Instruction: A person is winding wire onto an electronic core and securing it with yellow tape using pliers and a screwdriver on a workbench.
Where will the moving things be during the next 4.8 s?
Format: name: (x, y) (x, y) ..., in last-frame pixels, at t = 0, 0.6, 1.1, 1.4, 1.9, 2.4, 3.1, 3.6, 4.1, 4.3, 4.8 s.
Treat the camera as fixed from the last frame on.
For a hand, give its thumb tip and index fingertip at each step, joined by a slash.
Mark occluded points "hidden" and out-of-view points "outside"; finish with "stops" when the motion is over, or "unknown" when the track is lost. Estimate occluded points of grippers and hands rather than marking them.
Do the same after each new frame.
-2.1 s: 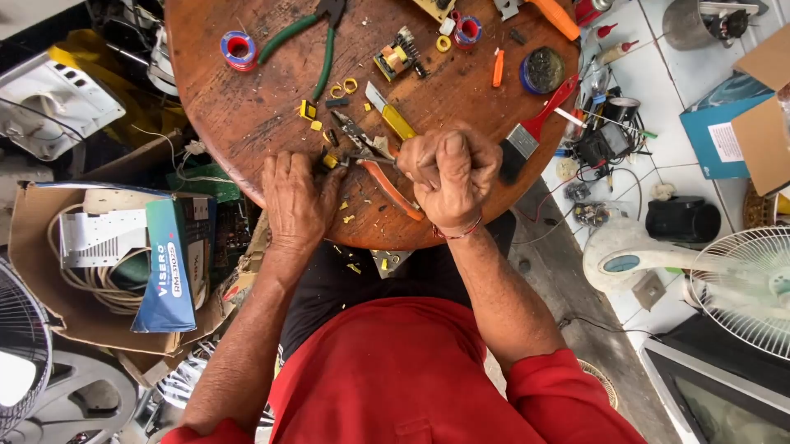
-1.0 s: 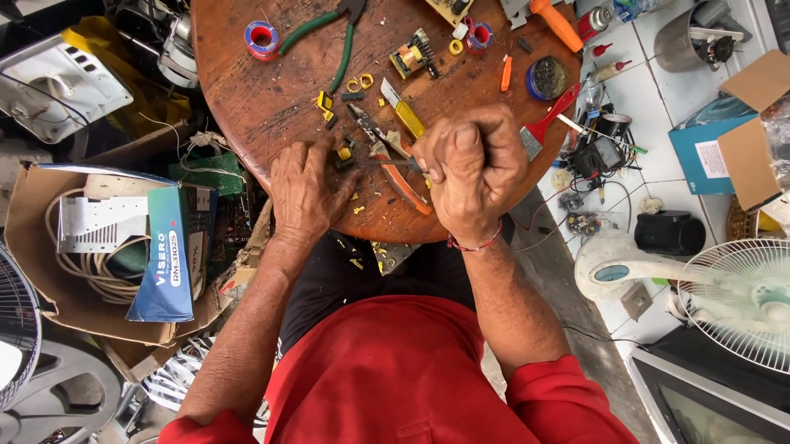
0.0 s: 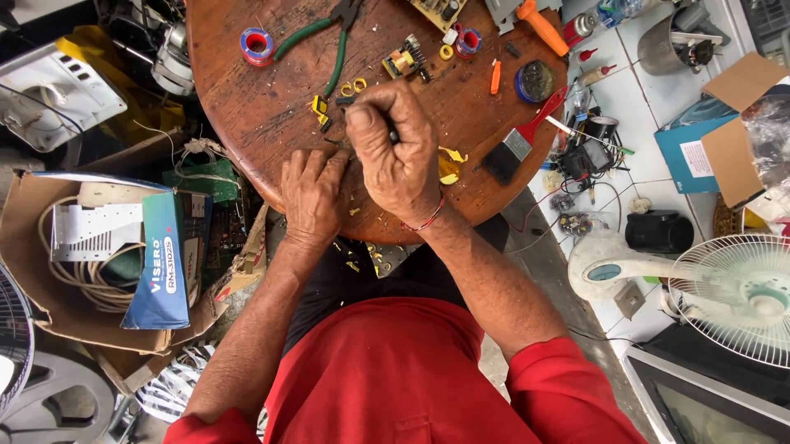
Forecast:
black-handled screwdriver: (385, 131) (367, 157) (364, 148) (358, 145) (346, 140) (342, 125) (371, 119) (401, 117) (409, 221) (415, 230) (404, 148)
small yellow-taped transformer core: hidden hidden hidden hidden hidden hidden hidden (343, 159) (351, 155) (328, 148) (353, 147)
orange-handled pliers: (382, 153) (380, 149) (436, 168) (412, 184) (395, 166) stops
left hand: (357, 166)/(346, 148) (349, 167)/(345, 159) (350, 168)/(346, 159) (347, 163)/(344, 155) (351, 165)/(339, 166) (348, 169)/(333, 165) (349, 177)/(329, 180) (357, 176)/(334, 164) (351, 172)/(344, 166) (333, 159)/(329, 150) (349, 153)/(350, 137)
right hand: (358, 109)/(356, 117) (379, 194)/(402, 141) (429, 229)/(474, 147) (425, 244)/(446, 172) (397, 198)/(411, 161) (311, 160)/(314, 88) (333, 136)/(345, 150) (389, 145)/(381, 158) (400, 234)/(383, 229) (402, 239)/(383, 230) (372, 149)/(367, 114)

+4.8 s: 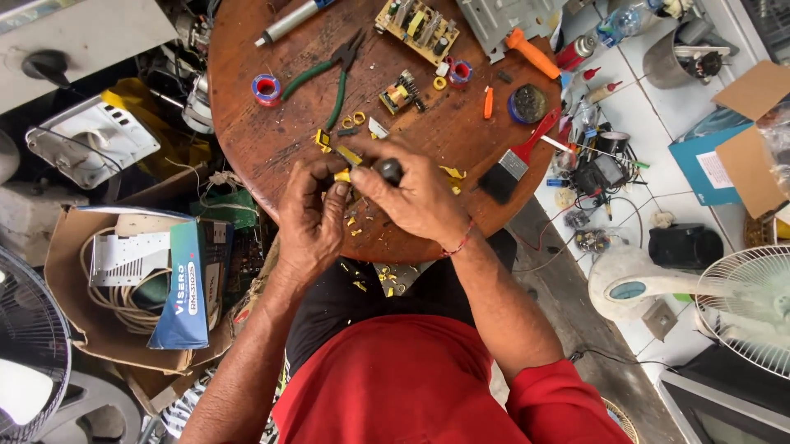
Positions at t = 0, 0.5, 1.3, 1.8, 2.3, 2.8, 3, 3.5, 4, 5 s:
black-handled screwdriver: (389, 173) (425, 194) (419, 194) (431, 230) (469, 245) (457, 265) (470, 265) (456, 240) (377, 255) (352, 212)
small yellow-taped transformer core: (343, 174) (374, 178) (350, 194) (375, 220) (338, 192) (332, 205) (328, 205) (309, 195) (301, 204) (305, 199)
left hand: (340, 179)/(341, 166) (375, 185)/(370, 171) (343, 201)/(350, 185) (371, 229)/(369, 211) (332, 200)/(345, 173) (312, 206)/(342, 186) (309, 211)/(336, 188) (308, 208)/(303, 192) (303, 208)/(293, 193) (313, 206)/(306, 201)
right hand: (358, 175)/(355, 144) (384, 174)/(393, 170) (391, 186)/(389, 169) (383, 215)/(376, 206) (478, 230)/(467, 206) (516, 250)/(485, 227) (527, 249)/(500, 228) (498, 264)/(489, 247) (395, 289)/(395, 255) (371, 250)/(374, 218)

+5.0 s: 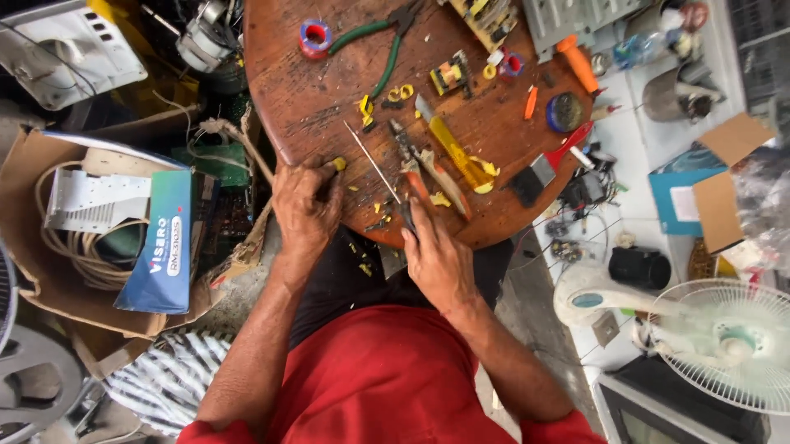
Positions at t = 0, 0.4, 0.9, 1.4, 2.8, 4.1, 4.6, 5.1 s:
black-handled screwdriver: (390, 189) (391, 210) (385, 201) (379, 196) (404, 182) (382, 196) (376, 189) (377, 188)
left hand: (342, 175)/(337, 168) (342, 177)/(337, 172) (340, 173)/(336, 164) (343, 174)/(338, 157) (341, 164)/(325, 155) (331, 173)/(327, 165) (332, 161)/(319, 152) (335, 163)/(320, 154)
right hand: (404, 232)/(414, 199) (399, 244)/(406, 212) (399, 243)/(403, 215) (393, 233)/(396, 204) (418, 242)/(432, 207) (397, 245)/(405, 215) (394, 237)/(397, 209) (397, 230)/(397, 201)

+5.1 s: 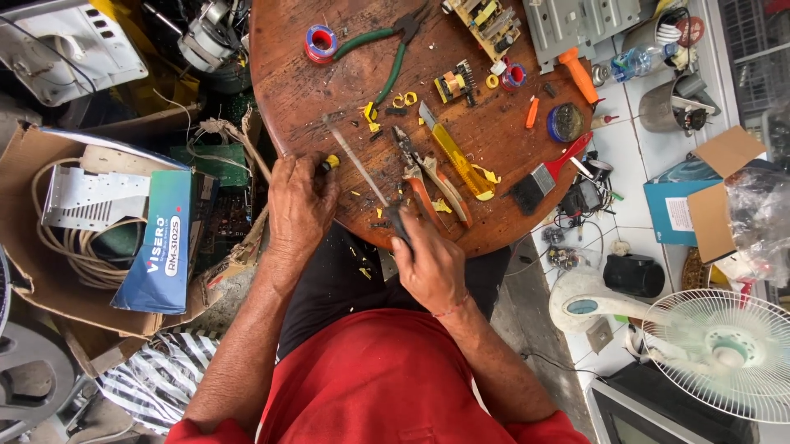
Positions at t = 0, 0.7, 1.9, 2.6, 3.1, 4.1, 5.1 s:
black-handled screwdriver: (379, 195) (396, 187) (375, 207) (379, 208) (377, 203) (375, 151) (364, 154)
small yellow-taped transformer core: (330, 163) (334, 168) (334, 174) (342, 168) (340, 169) (352, 184) (355, 201)
yellow utility knife: (456, 153) (456, 153) (456, 153) (456, 153) (456, 153) (456, 153) (446, 140)
left hand: (337, 170)/(322, 160) (333, 178)/(328, 167) (337, 183)/(327, 170) (341, 178)/(344, 173) (345, 184)/(334, 169) (354, 195)/(342, 175) (352, 207)/(347, 186)
right hand: (398, 238)/(398, 208) (409, 240)/(415, 210) (393, 250)/(398, 226) (394, 251)/(398, 225) (397, 246)/(400, 215) (399, 188)/(396, 162) (456, 144)/(461, 132)

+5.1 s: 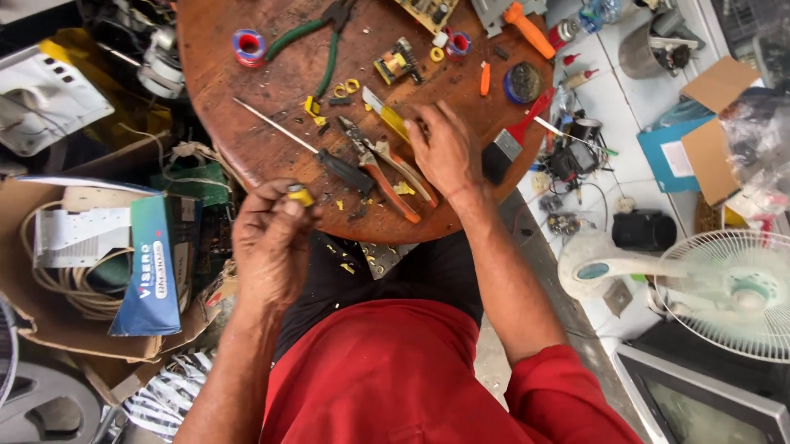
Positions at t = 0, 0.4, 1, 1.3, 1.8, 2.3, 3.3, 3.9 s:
small yellow-taped transformer core: (300, 195) (326, 194) (371, 213) (381, 228) (381, 245) (389, 249) (385, 249) (395, 250)
yellow utility knife: (397, 122) (406, 80) (406, 227) (406, 238) (403, 253) (416, 258) (419, 269) (421, 259)
left hand: (295, 202)/(291, 182) (330, 207)/(316, 185) (381, 224)/(365, 195) (388, 234)/(376, 209) (393, 248)/(385, 235) (397, 257)/(381, 242) (393, 259)/(378, 243) (399, 262)/(387, 246)
right hand: (408, 124)/(412, 111) (406, 110)/(414, 68) (412, 243)/(397, 222) (416, 246)/(404, 227) (414, 251)/(413, 252) (427, 250)/(422, 265) (411, 276)/(393, 238) (430, 264)/(399, 228)

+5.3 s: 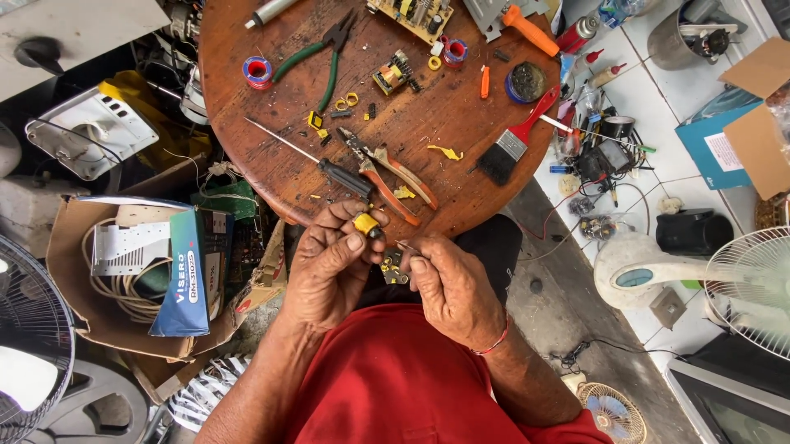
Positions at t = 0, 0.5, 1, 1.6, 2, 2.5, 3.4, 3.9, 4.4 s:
yellow utility knife: (409, 250) (396, 249) (394, 252) (394, 251) (392, 251) (390, 248) (394, 252) (394, 243) (398, 258)
left hand: (361, 237)/(365, 208) (357, 239)/(370, 203) (359, 241)/(374, 202) (353, 240)/(372, 208) (357, 235)/(379, 211) (370, 230)/(384, 219) (362, 230)/(388, 230) (365, 227)/(391, 231) (367, 221)/(387, 244)
right hand: (416, 260)/(401, 256) (391, 259)/(383, 226) (389, 263)/(377, 226) (389, 262)/(379, 225) (389, 261)/(377, 226) (399, 254)/(378, 226) (389, 262)/(377, 229) (409, 250)/(384, 225) (393, 269)/(396, 217)

